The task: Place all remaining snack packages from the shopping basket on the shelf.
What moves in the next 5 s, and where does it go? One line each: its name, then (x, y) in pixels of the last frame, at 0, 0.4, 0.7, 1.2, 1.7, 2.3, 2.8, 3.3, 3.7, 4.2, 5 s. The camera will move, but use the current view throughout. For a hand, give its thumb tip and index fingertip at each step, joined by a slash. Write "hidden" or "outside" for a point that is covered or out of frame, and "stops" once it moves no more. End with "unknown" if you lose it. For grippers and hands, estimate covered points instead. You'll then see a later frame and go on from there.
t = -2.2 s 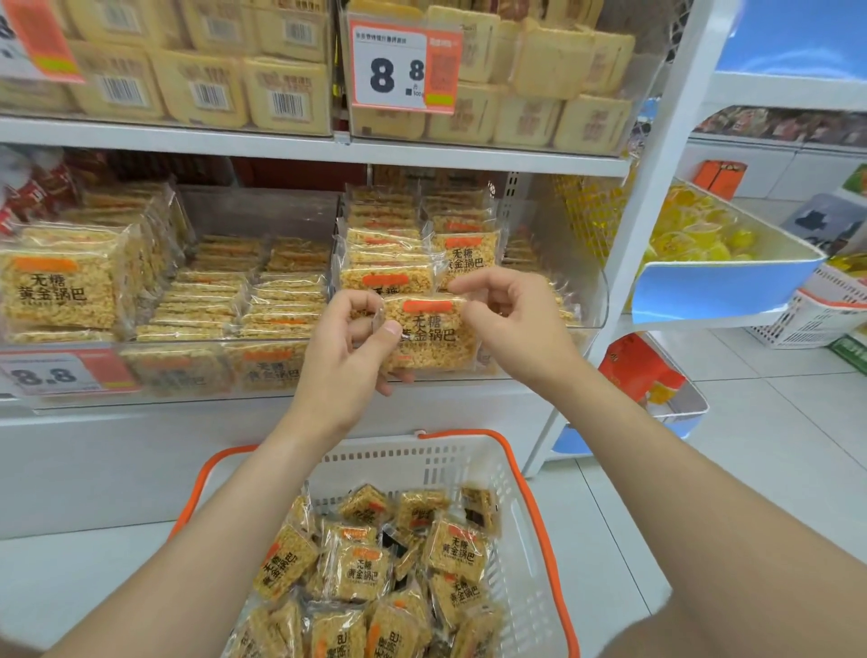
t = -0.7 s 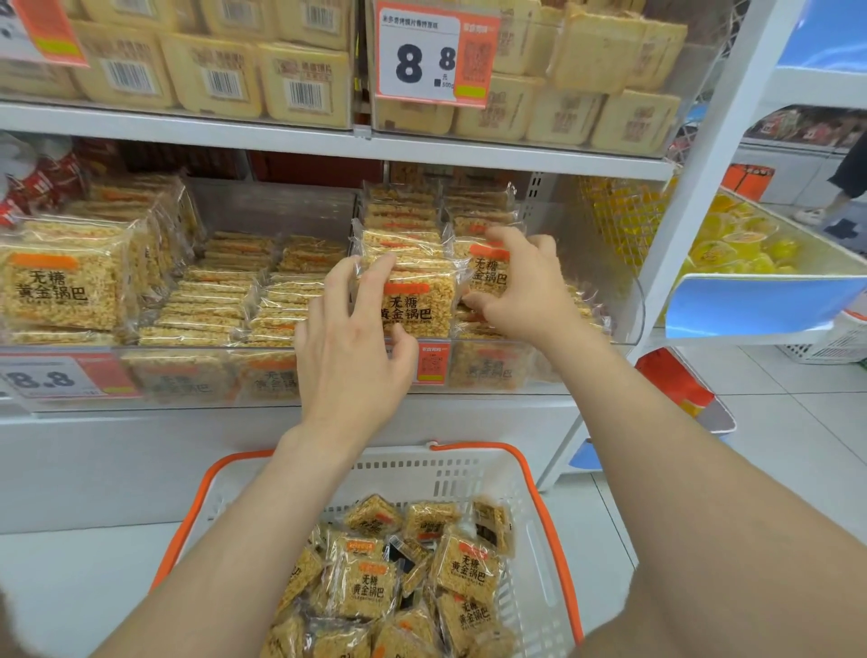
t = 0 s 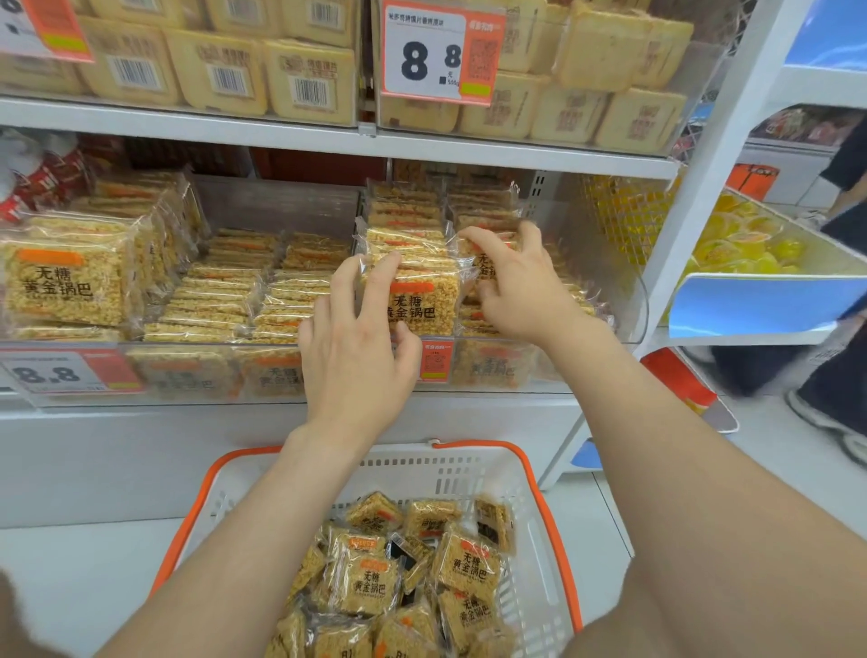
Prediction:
clear rice cracker packet with orange label: (470, 563) (470, 563) (470, 563) (470, 563) (481, 578) (487, 504) (468, 412) (524, 264) (491, 265) (484, 278) (501, 274)
left hand: (397, 326)/(389, 259) (400, 323)/(384, 249) (430, 352)/(433, 337) (458, 548)/(467, 534) (470, 581)/(471, 575) (454, 510)/(445, 499) (440, 434)/(420, 439) (427, 342)/(397, 274) (399, 329)/(364, 256) (400, 328)/(365, 257) (423, 487)/(423, 485)
right hand: (490, 289)/(459, 236) (485, 277)/(537, 232) (523, 282)/(525, 307) (538, 481)/(545, 489) (500, 480)/(491, 471) (521, 465)/(482, 448) (498, 404)/(479, 401) (555, 267)/(550, 237) (521, 259)/(497, 230) (504, 263)/(480, 242) (462, 459)/(467, 472)

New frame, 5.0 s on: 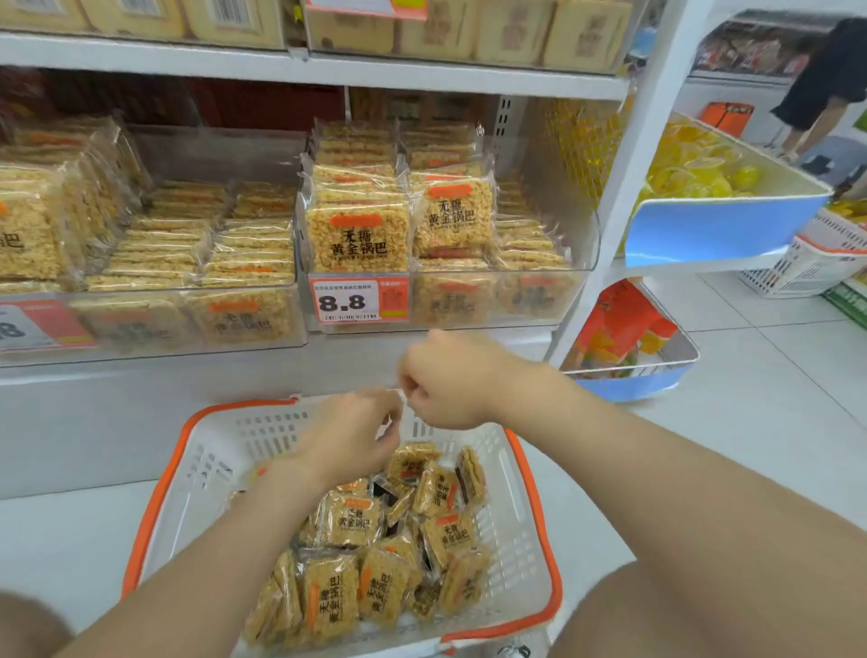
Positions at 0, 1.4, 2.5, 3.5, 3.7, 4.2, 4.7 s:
clear rice cracker packet with orange label: (383, 586) (362, 390) (91, 164) (171, 141) (168, 144) (175, 149) (175, 149)
left hand: (392, 423)/(392, 421) (322, 330)/(341, 362) (17, 196)/(4, 161) (70, 226)/(37, 157) (72, 227)/(39, 158) (79, 215)/(78, 206) (216, 434)/(229, 427)
right hand: (423, 389)/(428, 401) (385, 376)/(402, 372) (144, 164)/(138, 131) (211, 143)/(219, 130) (210, 164)/(196, 120) (154, 189)/(150, 224) (262, 459)/(259, 465)

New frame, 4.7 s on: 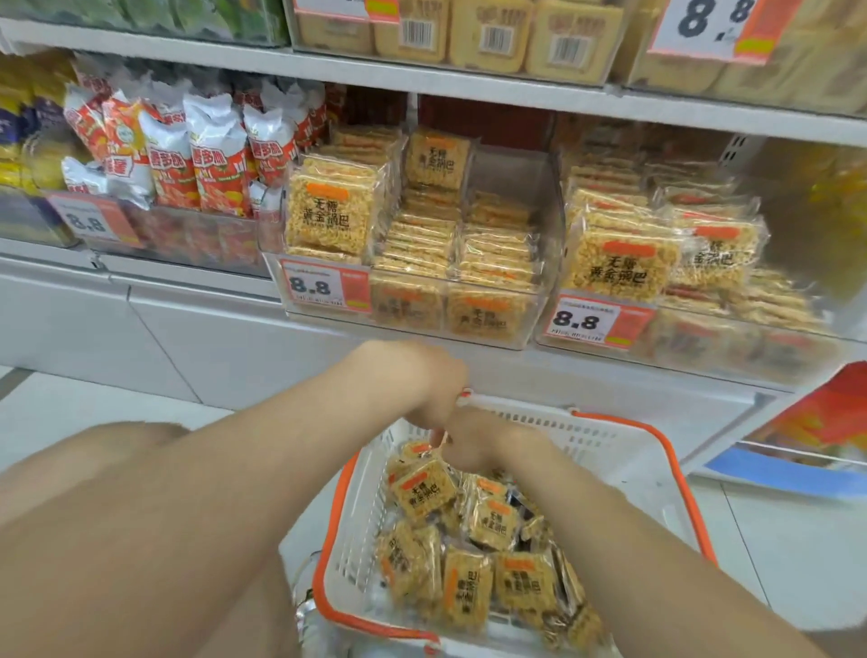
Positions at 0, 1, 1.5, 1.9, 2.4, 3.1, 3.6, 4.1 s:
clear rice cracker packet with orange label: (423, 488) (416, 427) (505, 234) (554, 234) (685, 217) (710, 262) (705, 263) (722, 272)
left hand: (444, 411)/(445, 407) (440, 332)/(432, 350) (457, 161)/(481, 204) (510, 180)/(554, 202) (626, 193)/(637, 177) (650, 272)/(669, 214) (604, 286)/(657, 202) (624, 339)/(579, 341)
right hand: (455, 442)/(445, 445) (428, 417)/(435, 417) (548, 211)/(524, 202) (605, 195)/(568, 181) (743, 182)/(710, 171) (735, 241)/(711, 223) (724, 264)/(707, 217) (689, 318)/(686, 301)

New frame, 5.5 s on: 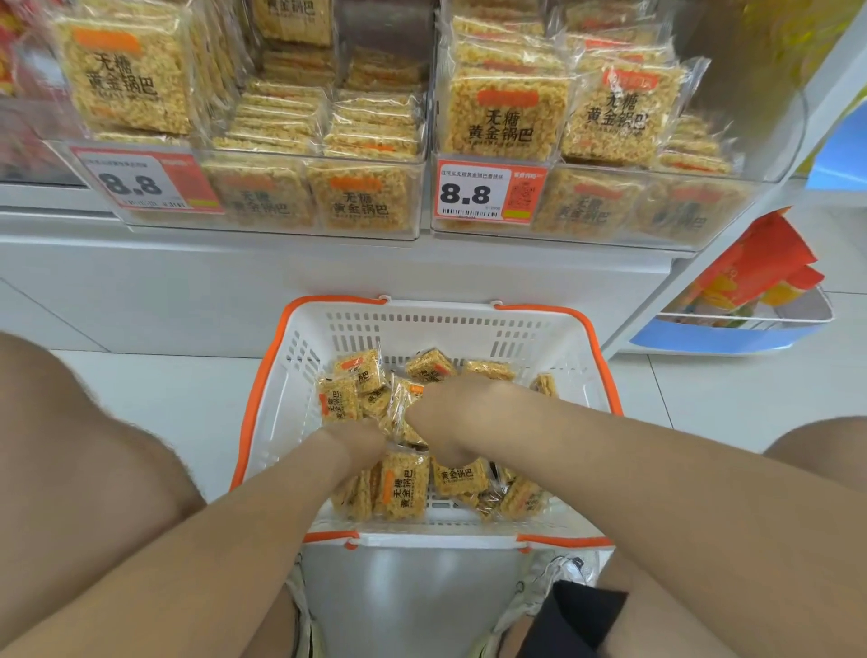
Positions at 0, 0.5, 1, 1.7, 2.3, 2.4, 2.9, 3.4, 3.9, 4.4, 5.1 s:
clear rice cracker packet with orange label: (355, 488) (417, 369) (374, 231) (316, 138) (315, 20) (302, 26) (303, 18) (286, 6) stops
left hand: (345, 469)/(368, 451) (433, 328)/(431, 339) (325, 208)/(325, 193) outside/(274, 13) (228, 88)/outside (220, 84)/outside (204, 91)/outside (204, 59)/outside (255, 198)/(243, 195) (297, 277)/(304, 281) (313, 261)/(316, 262)
right hand: (451, 428)/(443, 430) (464, 339)/(453, 336) (419, 244)/(413, 193) (297, 83)/(286, 40) (300, 12)/outside (297, 34)/outside (334, 63)/outside (305, 21)/outside (286, 212)/(303, 223) (370, 371)/(358, 377) (364, 414)/(327, 348)

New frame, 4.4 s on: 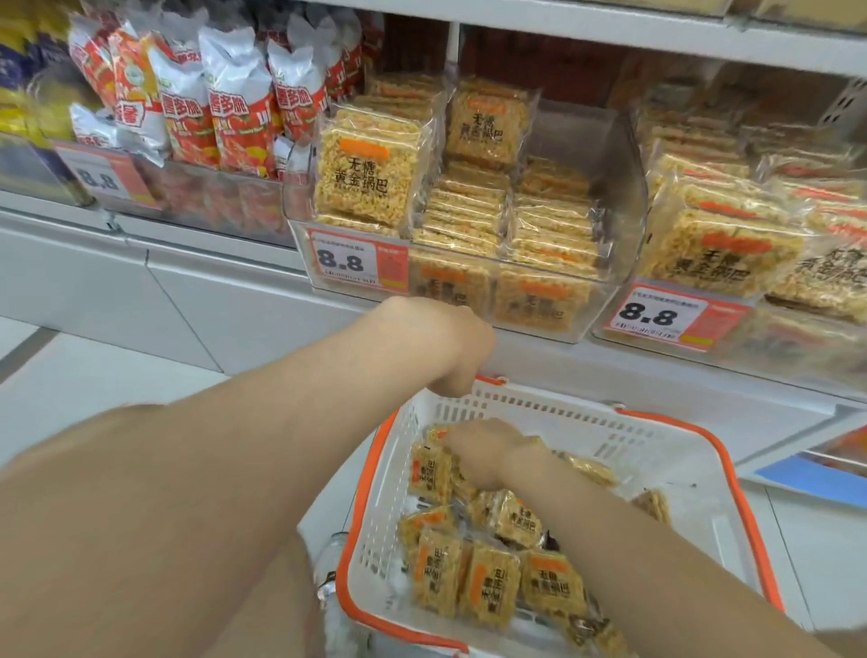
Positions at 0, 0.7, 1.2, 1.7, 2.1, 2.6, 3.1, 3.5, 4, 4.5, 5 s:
clear rice cracker packet with orange label: (429, 472) (442, 474) (456, 408) (550, 237) (621, 208) outside (846, 260) (829, 267) (833, 270) (828, 269) (835, 268)
left hand: (457, 362)/(455, 364) (475, 349)/(470, 347) (528, 272)/(493, 306) (486, 156)/(500, 212) (565, 101)/(557, 189) (761, 221)/(805, 197) (745, 276)/(807, 210) (703, 281)/(780, 208) (690, 281)/(761, 208) (712, 284)/(796, 206) (750, 281)/(795, 231)
right hand: (479, 453)/(464, 456) (468, 499)/(438, 420) (487, 416)/(476, 364) (612, 252)/(640, 185) (696, 200)/(704, 110) outside outside (840, 256)/(855, 209) (821, 286)/(849, 224) (830, 276)/(843, 218) (843, 288)/outside

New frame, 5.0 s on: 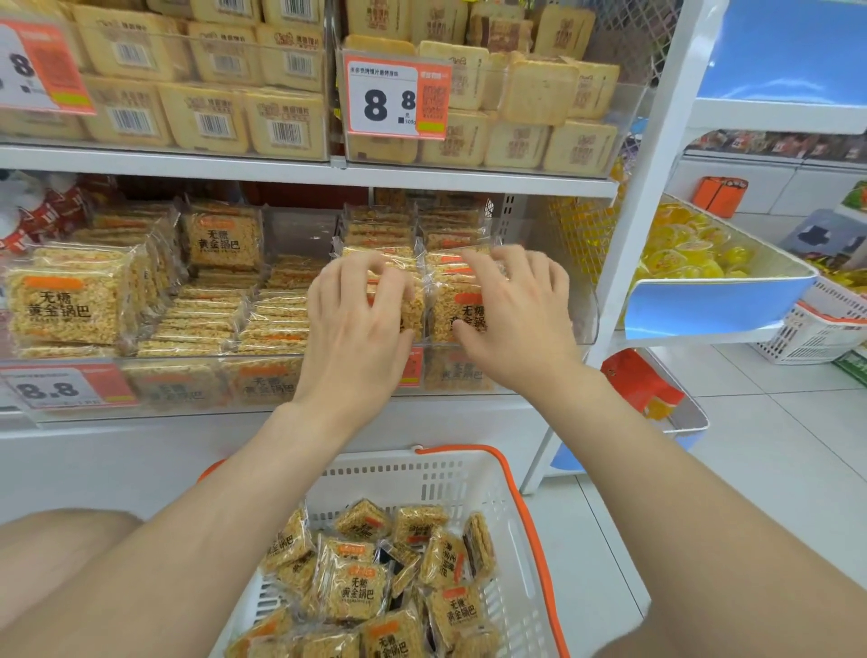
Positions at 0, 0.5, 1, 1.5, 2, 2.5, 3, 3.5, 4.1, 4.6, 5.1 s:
clear rice cracker packet with orange label: outside outside outside outside (359, 499) (336, 391) (280, 352) (184, 271) (214, 242) stops
left hand: (399, 331)/(400, 293) (347, 527)/(332, 524) outside/(329, 637) (313, 653)/(336, 639) (373, 456)/(360, 437) (296, 370)/(304, 372) (245, 317)/(269, 316) (141, 268)/(134, 238) (142, 302)/(121, 246) (159, 283)/(119, 238) (193, 306)/(180, 318)
right hand: (463, 322)/(471, 265) (411, 515)/(419, 515) (403, 578)/(406, 587) (397, 561)/(392, 569) (369, 473)/(383, 462) (362, 372)/(382, 360) (276, 354)/(305, 320) (194, 270)/(222, 241) (240, 260)/(262, 224) (236, 259)/(235, 221) (214, 339)/(215, 351)

